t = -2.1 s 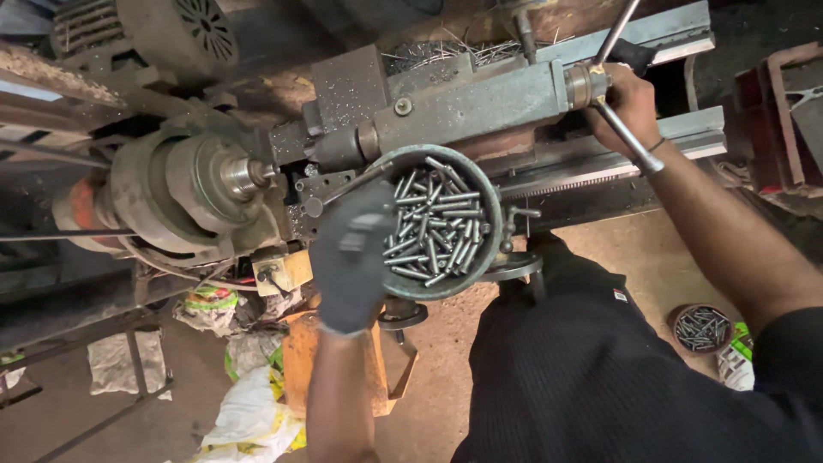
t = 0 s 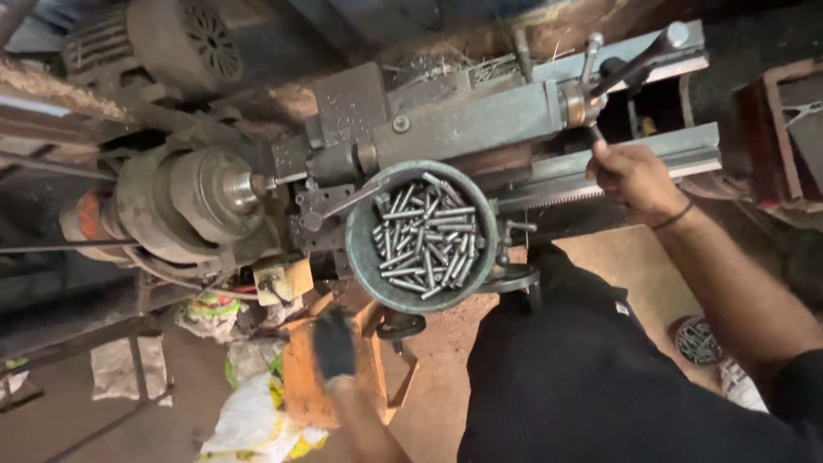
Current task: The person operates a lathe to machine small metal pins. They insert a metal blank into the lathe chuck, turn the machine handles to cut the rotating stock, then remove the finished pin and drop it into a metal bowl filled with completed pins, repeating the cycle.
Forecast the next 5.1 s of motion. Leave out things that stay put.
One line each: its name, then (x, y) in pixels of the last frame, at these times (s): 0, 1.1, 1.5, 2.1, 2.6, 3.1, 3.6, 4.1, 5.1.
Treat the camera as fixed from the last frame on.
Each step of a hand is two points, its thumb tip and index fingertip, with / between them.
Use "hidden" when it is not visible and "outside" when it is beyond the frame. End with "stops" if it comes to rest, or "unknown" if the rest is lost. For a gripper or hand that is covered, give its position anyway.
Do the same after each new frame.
left hand: (342, 314)/(333, 299) (374, 343)/(366, 347) (397, 339)/(395, 332) (318, 318)/(322, 320) (289, 181)/(294, 157) (299, 184)/(301, 167) (293, 183)/(300, 166) (348, 309)/(330, 285) (367, 332)/(370, 340)
right hand: (601, 144)/(595, 176) (604, 142)/(596, 172) (605, 150)/(611, 178) (645, 6)/outside (617, 64)/(624, 27) (598, 88)/(590, 41) (754, 136)/(723, 172) (597, 146)/(586, 171) (605, 144)/(600, 170)

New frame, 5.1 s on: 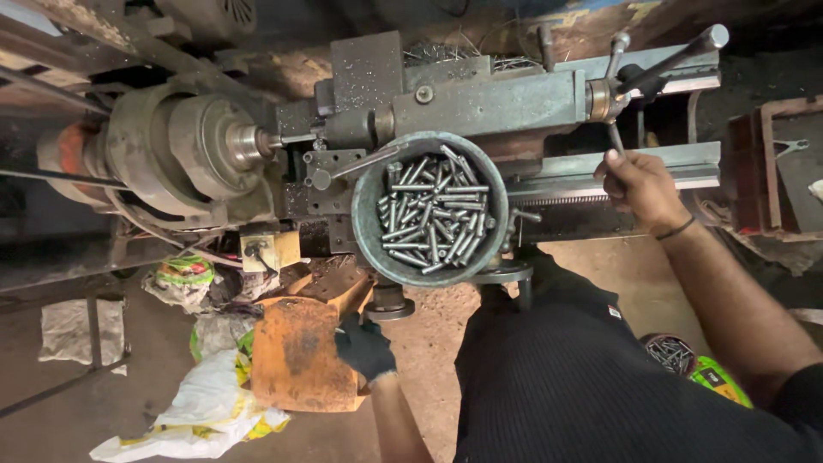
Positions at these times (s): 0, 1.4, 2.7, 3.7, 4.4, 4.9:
three-spoke steel feed handwheel: (615, 98) (609, 103) (596, 110) (612, 101) stops
left hand: (350, 314)/(352, 322) (287, 279)/(300, 278) (287, 158)/(288, 136) (385, 314)/(383, 306) (364, 309)/(361, 303) (360, 318)/(361, 325)
right hand: (612, 152)/(603, 177) (667, 22)/outside (605, 150)/(588, 156) (625, 144)/(604, 168) (608, 156)/(606, 173) (592, 142)/(605, 154)

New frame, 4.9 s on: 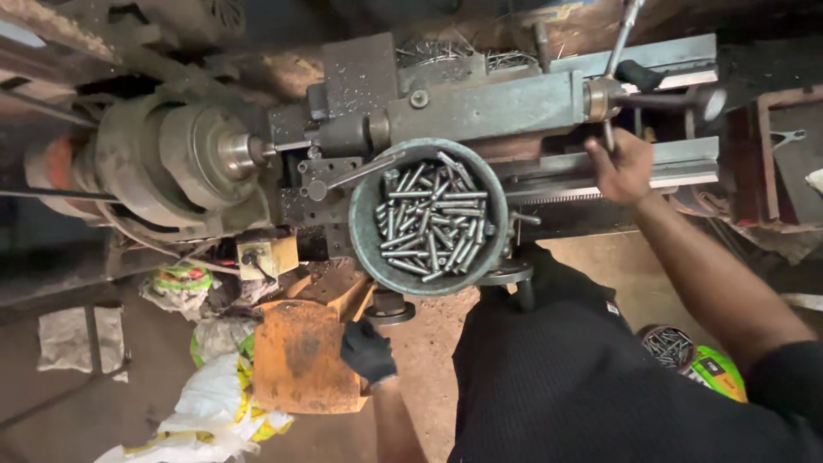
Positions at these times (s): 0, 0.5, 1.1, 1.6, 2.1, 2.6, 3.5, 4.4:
small steel pin: hidden hidden hidden hidden (257, 126) (297, 140) (288, 145) (288, 145)
left hand: (359, 321)/(360, 328) (425, 249)/(412, 221) (457, 215)/(465, 200) (449, 205)/(454, 185) (274, 150)/(275, 140) (281, 145)/(295, 137) (271, 154)/(270, 140) (370, 313)/(381, 315)
right hand: (587, 139)/(600, 151) (657, 23)/outside (578, 96)/(583, 61) (577, 106)/(575, 81) (577, 111)/(581, 92) (579, 114)/(584, 101) (629, 142)/(619, 127) (603, 138)/(589, 156)

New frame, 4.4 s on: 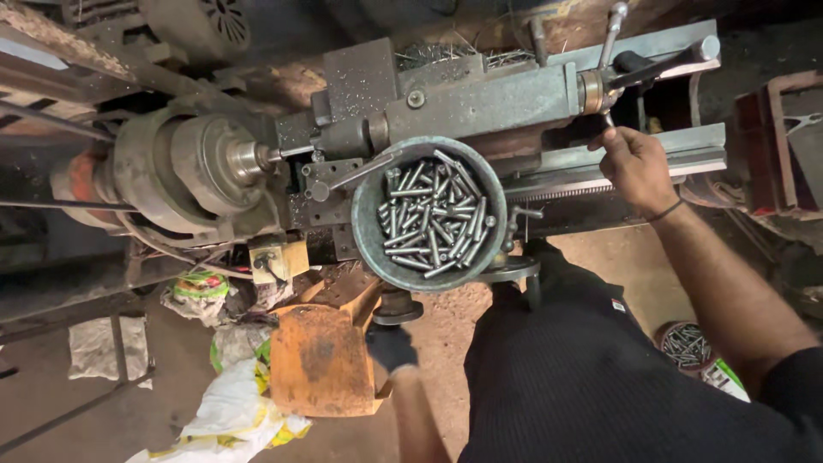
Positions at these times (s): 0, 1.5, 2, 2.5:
three-spoke steel feed handwheel: (606, 90) (566, 81) (532, 72) (543, 87)
right hand: (608, 132)/(595, 151) (594, 82)/(602, 57) (548, 97)/(541, 85) (558, 120)/(560, 102)

